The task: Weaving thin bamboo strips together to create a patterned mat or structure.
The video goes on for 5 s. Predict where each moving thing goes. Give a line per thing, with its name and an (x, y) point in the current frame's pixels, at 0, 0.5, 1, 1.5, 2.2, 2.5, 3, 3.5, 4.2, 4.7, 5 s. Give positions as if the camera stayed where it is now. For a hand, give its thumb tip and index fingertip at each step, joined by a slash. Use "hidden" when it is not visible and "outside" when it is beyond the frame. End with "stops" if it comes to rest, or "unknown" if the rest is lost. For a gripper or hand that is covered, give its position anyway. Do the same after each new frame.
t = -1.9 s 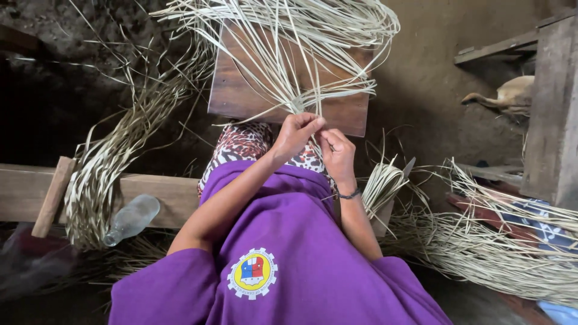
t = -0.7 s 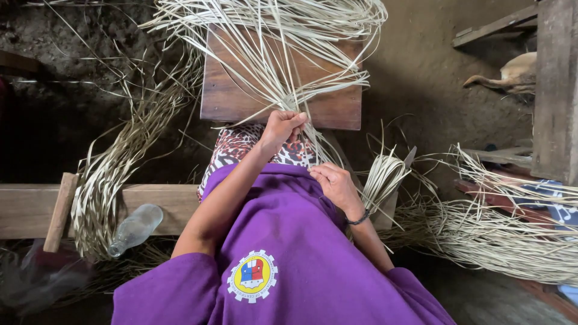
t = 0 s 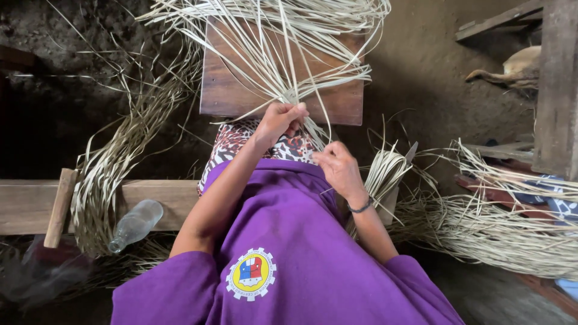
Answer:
left hand: (304, 108)/(305, 117) (310, 128)/(306, 138) (307, 125)/(305, 133) (309, 124)/(311, 121) (273, 108)/(265, 110) (276, 106)/(277, 106) (281, 102)/(283, 101) stops
right hand: (314, 159)/(312, 157) (318, 131)/(314, 128) (309, 140)/(310, 137) (320, 117)/(322, 120) (299, 94)/(298, 92) (290, 93)/(286, 92) (288, 94)/(287, 94) (293, 96)/(285, 92) (285, 94)/(279, 93) (281, 34)/(276, 34) (291, 84)/(284, 80)

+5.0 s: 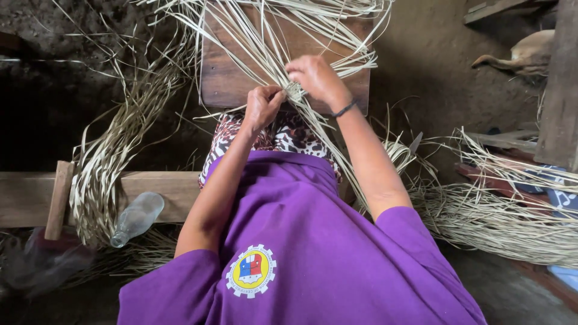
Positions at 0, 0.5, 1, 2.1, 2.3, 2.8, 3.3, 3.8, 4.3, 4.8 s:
left hand: (284, 94)/(286, 92) (284, 85)/(286, 95) (282, 82)/(283, 89) (288, 85)/(286, 90) (288, 84)/(288, 90) (286, 85)/(288, 92) (288, 85)/(290, 94) (287, 85)/(289, 92) (291, 80)/(289, 87) (290, 79)/(287, 88)
right hand: (292, 72)/(285, 68) (300, 79)/(301, 83) (286, 98)/(280, 94) (303, 72)/(307, 78) (304, 80)/(306, 80) (296, 86)/(298, 86) (294, 94)/(298, 87) (293, 90)/(297, 84) (296, 88)/(296, 85) (294, 89)/(294, 91)

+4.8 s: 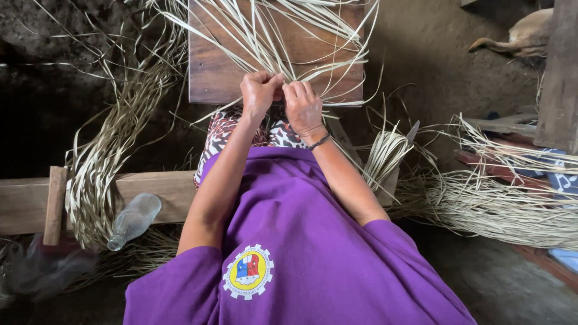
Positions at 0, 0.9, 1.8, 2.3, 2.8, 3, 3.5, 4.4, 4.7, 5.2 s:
left hand: (280, 75)/(278, 85) (282, 76)/(278, 80) (287, 91)/(281, 80) (286, 74)/(286, 80) (285, 70)/(282, 75) (288, 76)/(277, 80) (288, 82)/(274, 81) (286, 86)/(279, 83) (286, 84)/(276, 83) (283, 83)/(277, 82)
right hand: (285, 85)/(285, 87) (283, 104)/(280, 100) (300, 84)/(301, 85) (295, 73)/(298, 82) (293, 90)/(291, 86) (295, 95)/(293, 91) (295, 114)/(294, 112) (284, 67)/(285, 66) (275, 78)/(274, 77) (267, 81)/(270, 80)

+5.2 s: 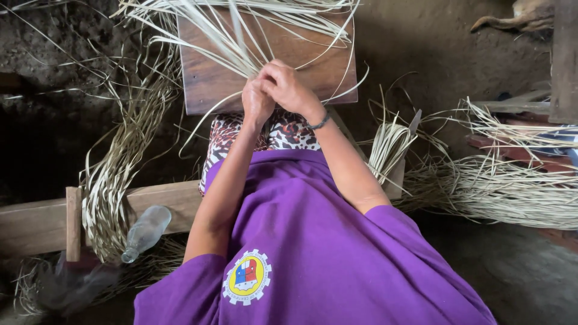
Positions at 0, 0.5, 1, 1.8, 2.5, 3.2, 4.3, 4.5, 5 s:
partly woven bunch of bamboo strips: (266, 78) (276, 82) (277, 80) (277, 83) (275, 83) (278, 82) (274, 84) stops
left hand: (275, 84)/(269, 84) (275, 83)/(269, 85) (277, 84)/(271, 78) (258, 95)/(260, 94) (268, 94)/(266, 89) (269, 89)/(267, 90) (265, 94)/(264, 91) (262, 94)/(262, 90) (265, 93)/(266, 87)
right hand: (257, 84)/(260, 83) (284, 46)/(274, 48) (284, 80)/(285, 80) (284, 81)/(284, 82) (279, 87)/(283, 84) (332, 112)/(332, 110) (277, 90)/(278, 87) (278, 89)/(280, 86) (280, 87)/(278, 86)

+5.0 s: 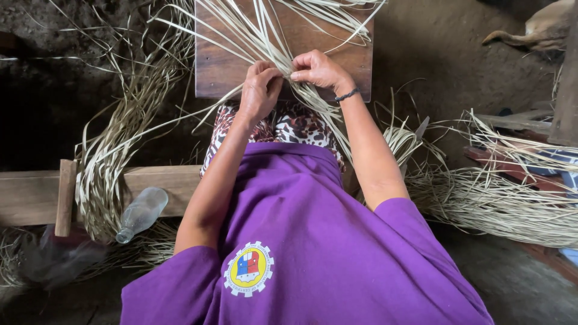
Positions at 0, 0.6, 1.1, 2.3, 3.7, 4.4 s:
right hand: (294, 78)/(292, 77) (296, 78)/(291, 76) (295, 77)/(288, 76) (282, 88)/(285, 84) (288, 74)/(284, 73) (277, 68)/(272, 64)

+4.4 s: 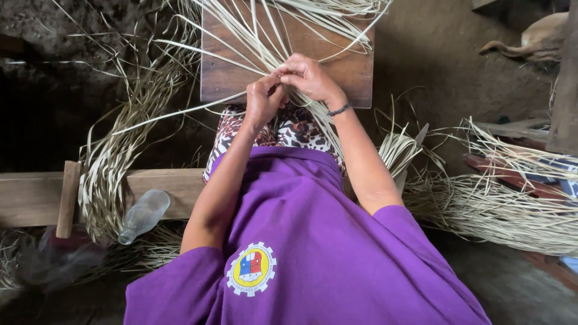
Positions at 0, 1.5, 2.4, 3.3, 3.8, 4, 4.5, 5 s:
partly woven bunch of bamboo strips: (282, 78) (292, 84) (281, 80) (288, 84) (289, 81) (288, 81) (289, 81) (283, 76)
right hand: (280, 77)/(276, 73) (295, 98)/(303, 102) (284, 76)/(281, 73) (287, 95)/(295, 97) (294, 92)/(302, 95) (292, 91)/(300, 92) (290, 89)/(301, 95) (286, 80)/(280, 75)

